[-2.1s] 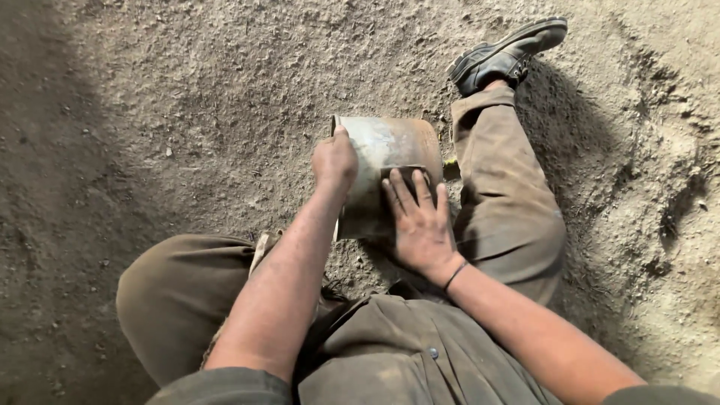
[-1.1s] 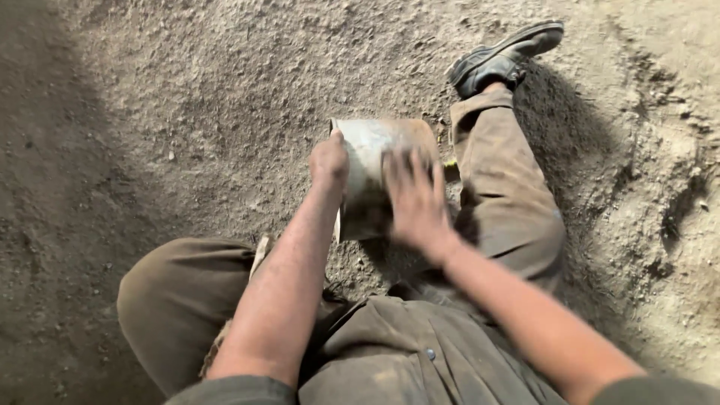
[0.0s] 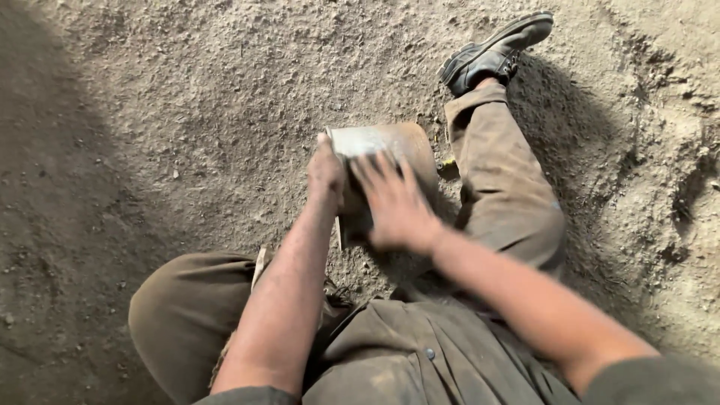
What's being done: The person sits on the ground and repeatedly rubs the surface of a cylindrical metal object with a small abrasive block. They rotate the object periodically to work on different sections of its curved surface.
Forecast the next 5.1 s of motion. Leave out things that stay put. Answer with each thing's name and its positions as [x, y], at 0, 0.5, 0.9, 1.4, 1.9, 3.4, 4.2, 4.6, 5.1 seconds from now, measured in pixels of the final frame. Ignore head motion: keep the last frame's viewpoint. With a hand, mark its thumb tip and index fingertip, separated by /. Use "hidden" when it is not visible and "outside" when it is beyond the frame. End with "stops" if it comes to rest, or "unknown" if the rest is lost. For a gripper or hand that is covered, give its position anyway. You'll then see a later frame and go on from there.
small dark abrasive block: [372, 168] [364, 157] [357, 159] [358, 158] [357, 156] [354, 154] [366, 190] [371, 179] [369, 171]
right hand: [373, 224]/[362, 163] [369, 204]/[355, 145] [359, 184]/[350, 140] [358, 179]/[350, 145] [353, 172]/[346, 137] [358, 188]/[350, 142] [361, 237]/[357, 204] [361, 218]/[364, 201] [360, 209]/[363, 191]

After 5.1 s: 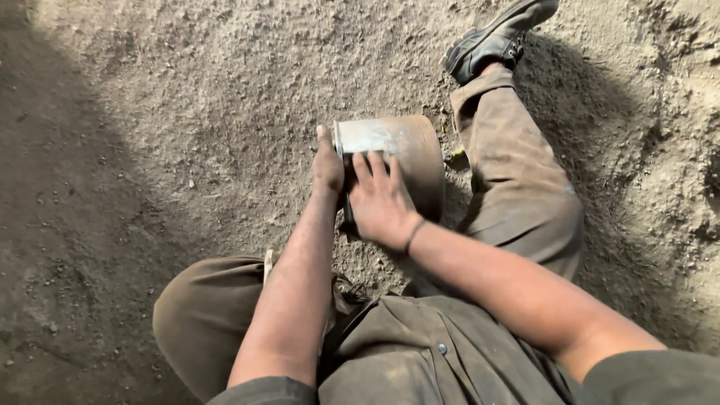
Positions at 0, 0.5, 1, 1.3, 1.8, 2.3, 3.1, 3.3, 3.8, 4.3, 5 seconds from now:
small dark abrasive block: [368, 168] [376, 161] [402, 158] [405, 156] [403, 141] [395, 130] [397, 190] [388, 137] [381, 145] [375, 151] [402, 135]
left hand: [319, 124]/[349, 135] [327, 126]/[343, 141] [341, 134]/[342, 149] [341, 133]/[342, 146] [340, 133]/[340, 146] [339, 131]/[342, 143] [339, 130]/[341, 142] [339, 128]/[339, 138] [338, 129]/[341, 140] [330, 124]/[342, 144] [342, 130]/[342, 143]
right hand: [362, 207]/[364, 188] [372, 206]/[370, 171] [391, 209]/[386, 153] [388, 213]/[388, 150] [377, 192]/[385, 132] [370, 175]/[381, 123] [388, 235]/[381, 191] [379, 189]/[374, 130] [380, 195]/[368, 144] [374, 202]/[363, 151] [377, 186]/[388, 128]

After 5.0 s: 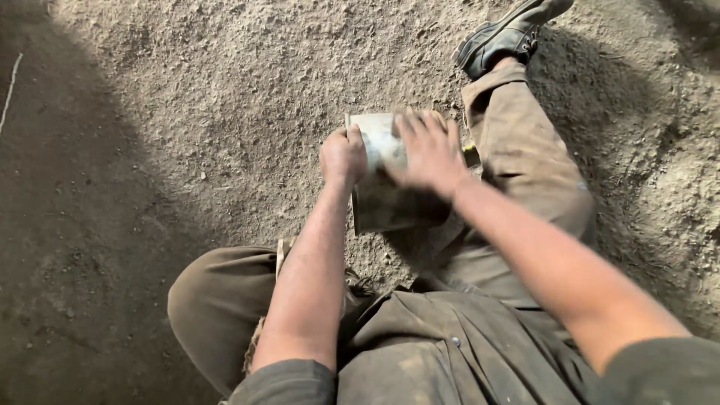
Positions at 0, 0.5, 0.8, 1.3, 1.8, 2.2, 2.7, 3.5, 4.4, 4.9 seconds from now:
small dark abrasive block: [415, 127] [418, 125] [431, 180] [432, 175] [422, 141] [418, 128] [425, 143] [430, 136] [442, 164] [446, 171]
right hand: [389, 178]/[400, 120] [388, 165]/[405, 113] [418, 239]/[418, 179] [413, 229]/[416, 167] [395, 188]/[406, 129] [388, 162]/[404, 112] [406, 198]/[412, 137] [400, 181]/[413, 130] [411, 214]/[428, 157] [414, 225]/[434, 165]

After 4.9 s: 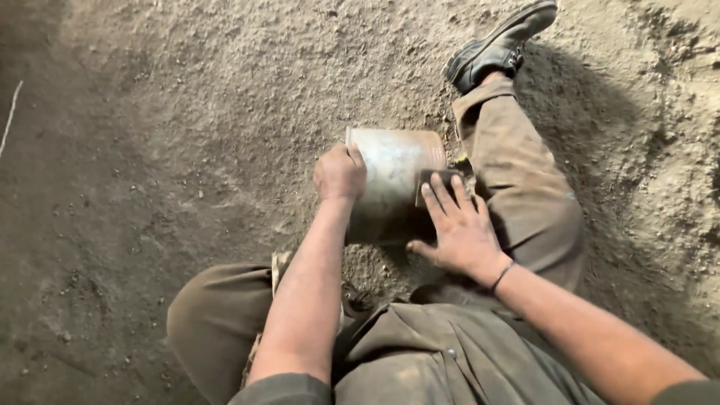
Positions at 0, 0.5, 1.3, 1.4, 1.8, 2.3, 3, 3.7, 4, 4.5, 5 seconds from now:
small dark abrasive block: [440, 186] [446, 168] [450, 170] [447, 154] [441, 190] [445, 192] [443, 168] [432, 142] [439, 186] [443, 191] [442, 184]
right hand: [410, 240]/[428, 180] [407, 211]/[430, 151] [410, 217]/[436, 160] [407, 188]/[432, 138] [414, 248]/[429, 186] [415, 251]/[432, 191] [408, 218]/[429, 158] [395, 182]/[418, 129] [413, 244]/[425, 185] [416, 250]/[427, 190] [409, 237]/[423, 175]

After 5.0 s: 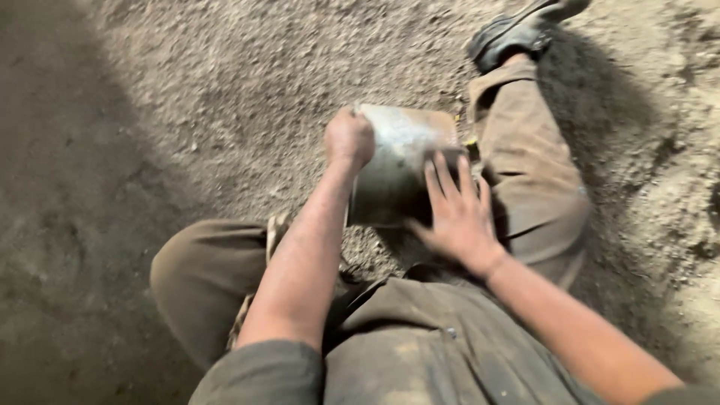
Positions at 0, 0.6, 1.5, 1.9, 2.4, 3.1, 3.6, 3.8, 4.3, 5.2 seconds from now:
small dark abrasive block: [447, 166] [436, 170] [441, 126] [435, 128] [432, 136] [429, 123] [432, 122] [437, 163] [430, 145] [419, 125]
right hand: [406, 217]/[429, 156] [408, 229]/[424, 167] [400, 163]/[423, 112] [399, 167]/[423, 116] [399, 188]/[419, 124] [392, 160]/[415, 110] [393, 154]/[420, 107] [406, 219]/[423, 156] [399, 194]/[416, 135] [391, 163]/[406, 106]

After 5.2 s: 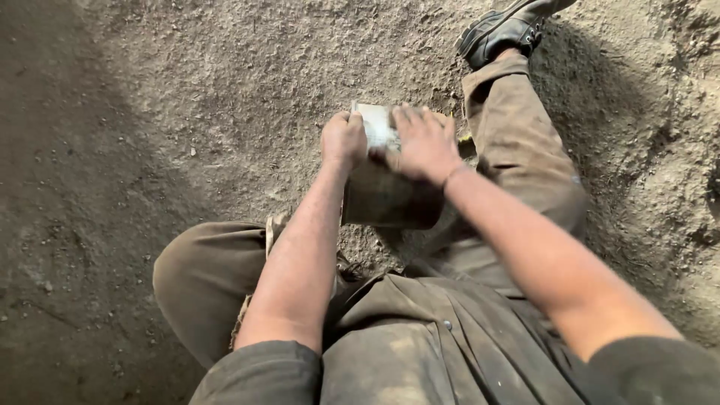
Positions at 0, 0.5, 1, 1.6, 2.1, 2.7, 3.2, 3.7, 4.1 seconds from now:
small dark abrasive block: [411, 121] [421, 127] [423, 139] [425, 129] [425, 145] [423, 122] [434, 143] [431, 154] [436, 170]
right hand: [384, 160]/[397, 103] [384, 165]/[409, 112] [396, 189]/[412, 132] [395, 177]/[414, 118] [401, 196]/[416, 136] [398, 167]/[414, 114] [406, 191]/[427, 133] [406, 207]/[424, 149] [408, 225]/[425, 163]

